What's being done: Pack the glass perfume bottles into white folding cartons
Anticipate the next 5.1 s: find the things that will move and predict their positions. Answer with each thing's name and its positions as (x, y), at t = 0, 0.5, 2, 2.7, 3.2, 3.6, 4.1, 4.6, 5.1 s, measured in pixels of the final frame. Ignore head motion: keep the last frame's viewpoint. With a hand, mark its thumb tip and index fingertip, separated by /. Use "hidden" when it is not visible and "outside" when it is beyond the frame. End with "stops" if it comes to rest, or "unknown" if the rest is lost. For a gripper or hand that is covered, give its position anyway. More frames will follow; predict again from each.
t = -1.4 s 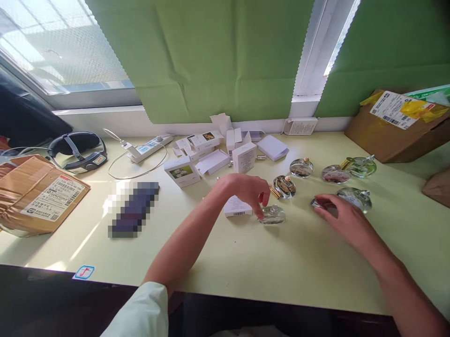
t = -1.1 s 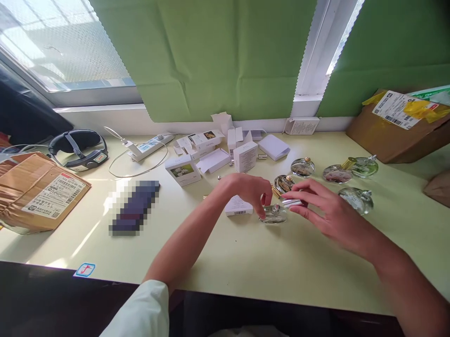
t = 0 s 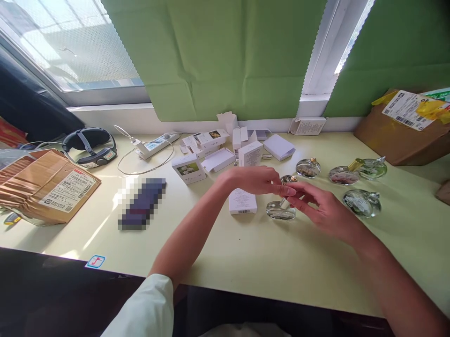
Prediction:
clear glass perfume bottle: (281, 212) (281, 212) (274, 141) (266, 162) (264, 165) (264, 166) (262, 170) hidden hidden
silver bottle cap: (288, 191) (287, 192) (290, 118) (268, 145) (258, 157) (259, 161) (257, 166) hidden hidden
white perfume carton with barcode: (243, 202) (243, 202) (263, 177) (263, 180) (262, 180) (262, 182) (262, 183) (263, 180) (264, 180)
left hand: (294, 193)/(282, 198) (290, 199)/(272, 202) (262, 168)/(262, 169) (260, 171)/(256, 162) (258, 172)/(257, 170) (259, 174)/(258, 170) (258, 173)/(257, 172) (259, 170)/(261, 167) (259, 169)/(258, 159)
right hand: (289, 199)/(280, 189) (288, 200)/(282, 190) (278, 140)/(273, 133) (269, 161)/(268, 158) (260, 171)/(260, 168) (264, 173)/(267, 175) (265, 174)/(263, 174) (279, 166)/(272, 168) (273, 172)/(277, 169)

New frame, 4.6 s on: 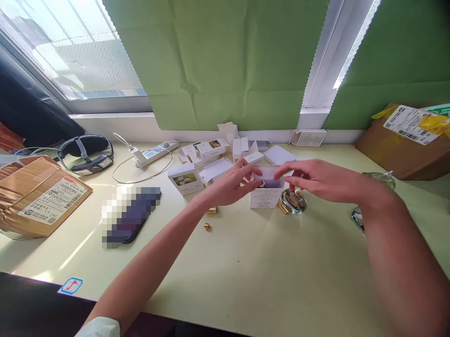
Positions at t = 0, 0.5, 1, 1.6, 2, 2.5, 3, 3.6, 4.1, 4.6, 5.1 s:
left hand: (261, 183)/(263, 179) (261, 182)/(260, 171) (263, 175)/(264, 176) (260, 184)/(265, 181) (257, 176)/(253, 172) (260, 187)/(267, 181) (258, 186)/(268, 182) (258, 186)/(270, 183) (260, 185)/(267, 178) (265, 185)/(269, 179) (263, 191)/(274, 184)
right hand: (283, 180)/(276, 181) (276, 185)/(280, 182) (276, 173)/(281, 183) (273, 183)/(280, 188) (273, 186)/(274, 186) (273, 183)/(269, 182) (272, 185)/(270, 182) (273, 183)/(269, 182) (272, 182)/(269, 179) (267, 182)/(268, 181) (289, 163)/(289, 163)

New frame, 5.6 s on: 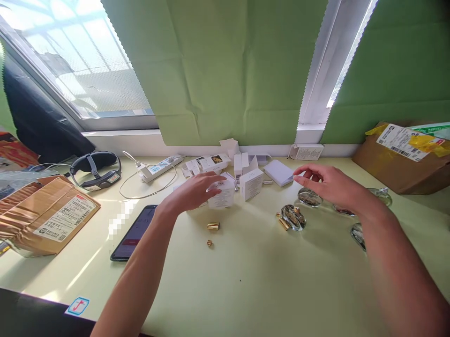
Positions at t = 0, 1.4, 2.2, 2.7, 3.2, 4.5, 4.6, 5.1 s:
white carton with printed text: (252, 183) (252, 183) (253, 184) (243, 187) stops
glass perfume bottle with pale flowers: (309, 198) (309, 198) (309, 198) (309, 198) (310, 197) (337, 198) (336, 202) (321, 214)
left hand: (222, 189)/(228, 181) (217, 188)/(221, 176) (246, 186)/(249, 176) (237, 185)/(241, 173) (283, 231)/(283, 203) (283, 224)/(291, 216) (279, 228)/(292, 218) (279, 219)/(279, 219)
right hand: (293, 176)/(295, 180) (290, 180)/(291, 181) (336, 164)/(334, 164) (316, 202)/(310, 175) (313, 195)/(310, 171) (333, 193)/(326, 159) (332, 196)/(322, 162) (319, 206)/(306, 169)

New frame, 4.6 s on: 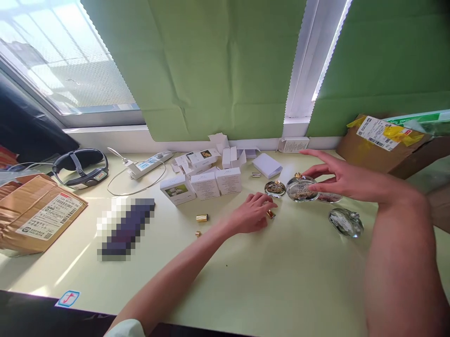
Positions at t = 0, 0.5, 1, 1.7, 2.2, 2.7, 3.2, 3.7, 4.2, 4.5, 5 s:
glass perfume bottle with pale flowers: (301, 188) (290, 199) (296, 175) (292, 183) stops
white carton with orange flower picture: (203, 158) (203, 158) (203, 158) (203, 155) (247, 172) (263, 220) (246, 228) (249, 234) stops
plain white carton insert: (267, 166) (267, 166) (267, 166) (267, 166) (267, 166) (267, 166) (267, 166) (267, 166) (265, 166) (263, 145) (274, 184)
left hand: (262, 217)/(275, 208) (263, 209)/(263, 209) (201, 145)/(203, 143) (202, 167)/(195, 148) (236, 195)/(228, 156) (234, 218)/(234, 204) (229, 214)/(231, 208) (243, 236)/(244, 212) (246, 249)/(251, 223) (250, 263)/(255, 222) (255, 237)/(251, 197)
right hand: (306, 185)/(299, 153) (294, 194)/(284, 160) (298, 173)/(298, 155) (297, 172)/(300, 153) (288, 167)/(274, 164) (274, 207)/(268, 196) (262, 215)/(258, 202) (293, 179)/(292, 176) (266, 159)/(268, 155) (272, 147)/(273, 146) (294, 193)/(296, 196)

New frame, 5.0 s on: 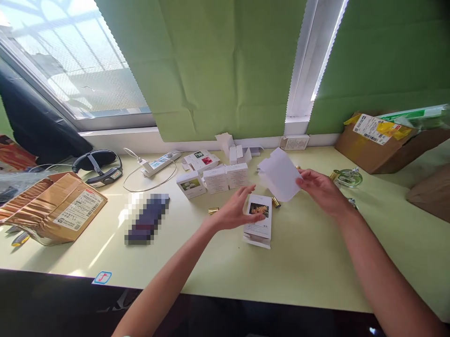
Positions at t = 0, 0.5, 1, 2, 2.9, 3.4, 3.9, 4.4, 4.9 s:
white carton with orange flower picture: (259, 218) (265, 210) (258, 188) (274, 184) (273, 189) stops
plain white carton insert: (281, 174) (286, 156) (276, 162) stops
left hand: (265, 220)/(261, 188) (256, 228)/(261, 227) (255, 217)/(265, 221) (257, 202)/(252, 187) (259, 208)/(253, 197) (258, 211)/(256, 191) (273, 229)/(253, 188) (272, 225)/(253, 188) (270, 220)/(253, 187)
right hand: (299, 181)/(301, 184) (293, 140)/(296, 135) (271, 187)/(260, 194) (276, 195)/(270, 189) (277, 198)/(269, 192) stops

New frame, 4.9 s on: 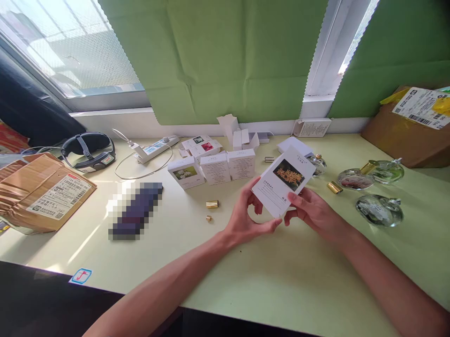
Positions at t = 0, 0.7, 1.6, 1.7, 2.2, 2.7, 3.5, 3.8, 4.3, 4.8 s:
white carton with orange flower picture: (285, 182) (287, 179) (287, 177) (287, 178) (281, 183) (268, 219) (266, 222) (261, 213) (263, 222) (263, 222)
left hand: (281, 222)/(261, 178) (280, 220)/(262, 177) (275, 213)/(260, 178) (275, 213)/(260, 178) (276, 217)/(258, 184) (257, 191)/(253, 175) (258, 196)/(264, 190) (247, 188)/(255, 180) (280, 194)/(279, 189) (276, 185)/(277, 186)
right hand: (288, 194)/(277, 184) (290, 192)/(281, 187) (288, 193)/(281, 187) (288, 194)/(280, 187) (285, 198)/(274, 187) (280, 227)/(267, 205) (333, 159)/(338, 150) (337, 147)/(335, 145) (295, 179)/(291, 169) (288, 181)/(291, 178)

